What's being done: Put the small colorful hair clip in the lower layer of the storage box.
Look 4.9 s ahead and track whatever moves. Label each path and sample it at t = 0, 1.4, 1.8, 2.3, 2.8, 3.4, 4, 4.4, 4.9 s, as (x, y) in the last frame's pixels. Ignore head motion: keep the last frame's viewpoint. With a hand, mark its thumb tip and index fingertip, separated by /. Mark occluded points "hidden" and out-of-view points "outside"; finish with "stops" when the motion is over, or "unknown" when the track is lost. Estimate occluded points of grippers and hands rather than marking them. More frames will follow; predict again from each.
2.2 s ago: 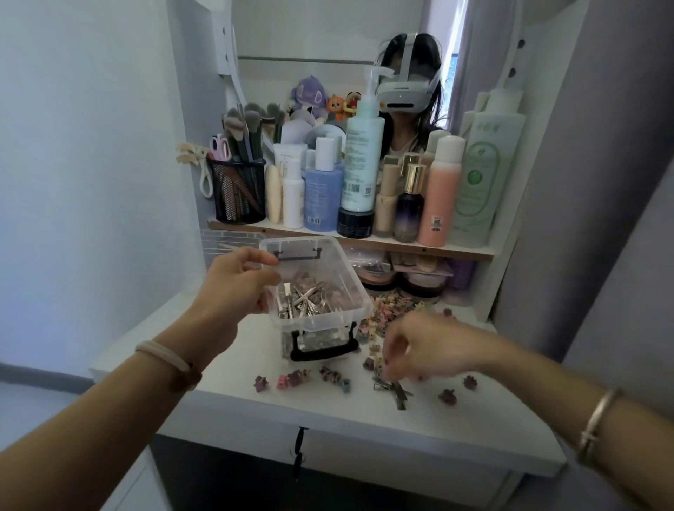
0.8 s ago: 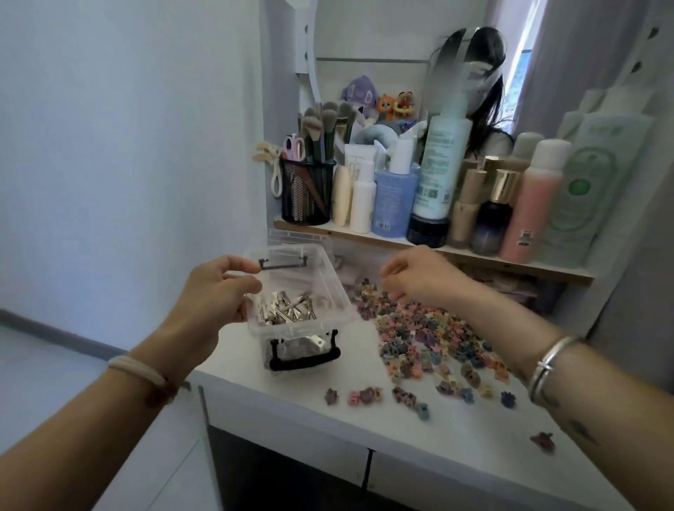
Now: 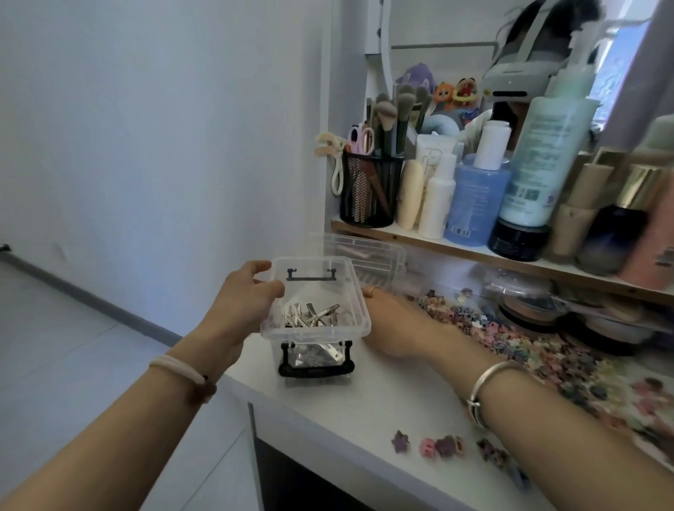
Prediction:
clear plastic storage box tray: (314, 299) (336, 301) (335, 302) (348, 303) (349, 304) (356, 306) (364, 307) stops
left hand: (281, 283)/(276, 256) (302, 283)/(300, 259) (303, 282)/(301, 259) (315, 282)/(312, 260) (316, 281)/(313, 259) (323, 285)/(319, 261) (330, 284)/(326, 259) stops
right hand: (361, 315)/(347, 312) (403, 323)/(391, 314) (406, 321)/(391, 324) (414, 286)/(407, 288) (409, 325)/(423, 324) (416, 347)/(413, 341) (431, 275)/(419, 269) (413, 305)/(419, 286) (425, 313)/(417, 305)

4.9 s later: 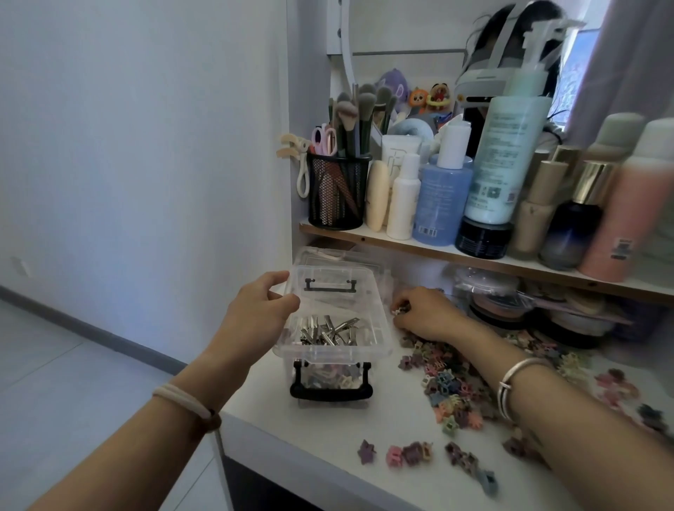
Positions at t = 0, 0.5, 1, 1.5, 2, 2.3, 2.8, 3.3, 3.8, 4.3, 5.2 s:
right hand: (397, 315)/(389, 307) (397, 299)/(404, 291) (420, 307)/(409, 308) (378, 256)/(369, 253) (389, 329)/(395, 341) (385, 273)/(379, 264) (397, 339)/(389, 321) (395, 324)/(397, 335) (393, 332)/(388, 346) (355, 263)/(349, 248) (350, 289)/(342, 271)

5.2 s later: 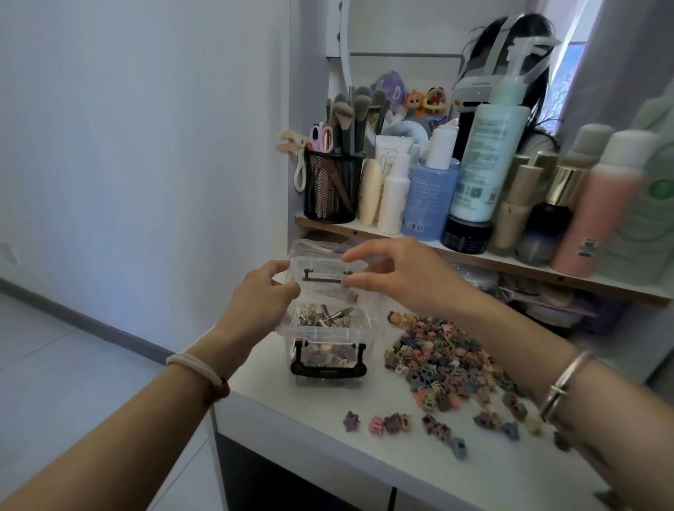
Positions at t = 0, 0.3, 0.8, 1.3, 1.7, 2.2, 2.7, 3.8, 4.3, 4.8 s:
clear plastic storage box tray: (327, 299) (328, 299) (314, 297) (306, 304) (309, 307) (311, 307) (329, 304) stops
left hand: (297, 281)/(295, 257) (295, 281)/(293, 256) (280, 284)/(278, 261) (273, 286)/(271, 259) (275, 287)/(273, 260) (278, 288)/(277, 263) (294, 285)/(292, 259) stops
right hand: (341, 275)/(334, 259) (376, 353)/(374, 331) (381, 407)/(367, 390) (381, 367)/(366, 360) (364, 314)/(357, 314) (364, 366)/(359, 367) (369, 351)/(365, 334) (350, 273)/(342, 256) (381, 341)/(378, 348) (387, 280)/(379, 273)

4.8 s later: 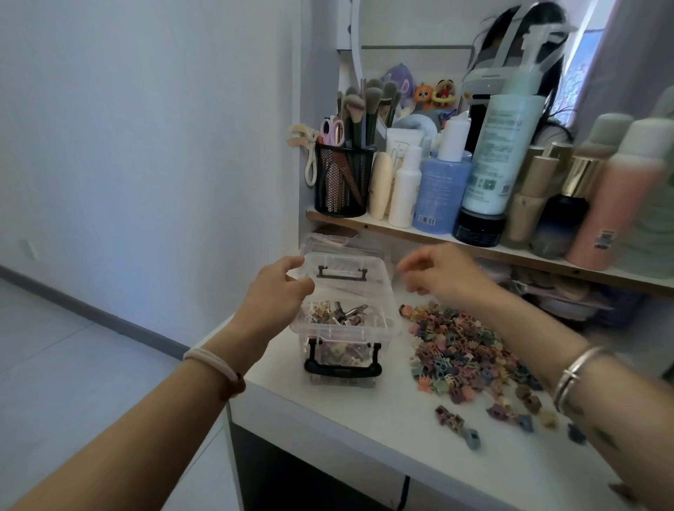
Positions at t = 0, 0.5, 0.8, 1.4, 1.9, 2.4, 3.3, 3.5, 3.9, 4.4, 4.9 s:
right hand: (399, 273)/(391, 266) (391, 249)/(382, 241) (394, 250)/(388, 249) (385, 242)/(378, 238) (400, 323)/(390, 319) (402, 294)/(393, 287) (399, 338)/(396, 334) (405, 316)/(397, 314) (401, 300)/(393, 297) (414, 326)/(397, 325) (416, 336)/(401, 325)

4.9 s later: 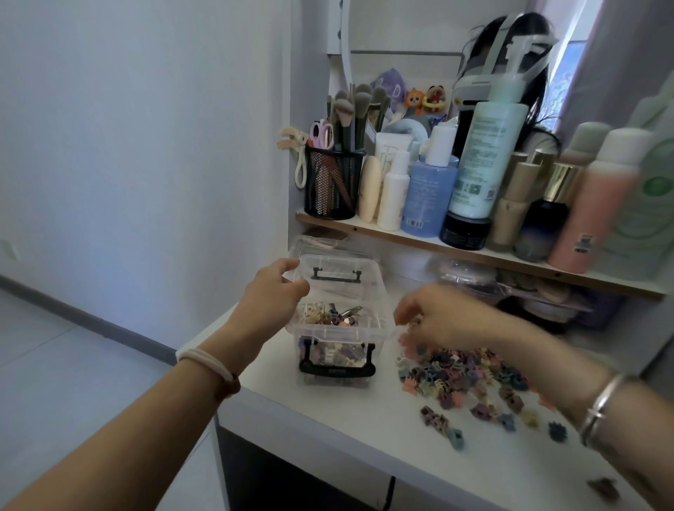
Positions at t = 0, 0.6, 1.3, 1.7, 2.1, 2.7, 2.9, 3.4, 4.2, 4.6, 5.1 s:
left hand: (305, 277)/(302, 254) (305, 279)/(302, 255) (306, 280)/(303, 258) (308, 280)/(305, 257) (312, 278)/(308, 256) (314, 276)/(310, 254) (316, 276)/(312, 253) stops
right hand: (403, 337)/(389, 326) (371, 254)/(369, 244) (387, 356)/(387, 354) (373, 244)/(364, 245) (410, 323)/(393, 326) (371, 252)/(368, 247) (410, 311)/(394, 291) (401, 301)/(389, 302) (411, 311)/(395, 314) (398, 276)/(389, 269) (417, 327)/(402, 333)

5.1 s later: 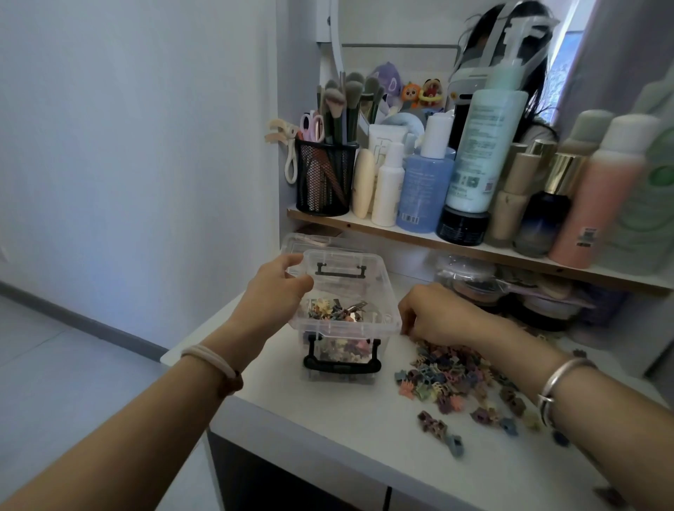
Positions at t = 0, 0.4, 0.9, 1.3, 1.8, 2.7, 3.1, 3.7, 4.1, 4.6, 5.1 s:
left hand: (310, 274)/(306, 251) (312, 275)/(306, 252) (312, 277)/(306, 253) (310, 281)/(304, 254) (306, 286)/(302, 259) stops
right hand: (414, 326)/(398, 333) (370, 251)/(368, 249) (408, 340)/(399, 349) (380, 240)/(378, 235) (387, 366)/(388, 363) (377, 262)/(371, 255) (397, 363)/(395, 353) (368, 272)/(357, 263) (418, 364)/(388, 362) (401, 379)/(381, 388) (395, 290)/(396, 291)

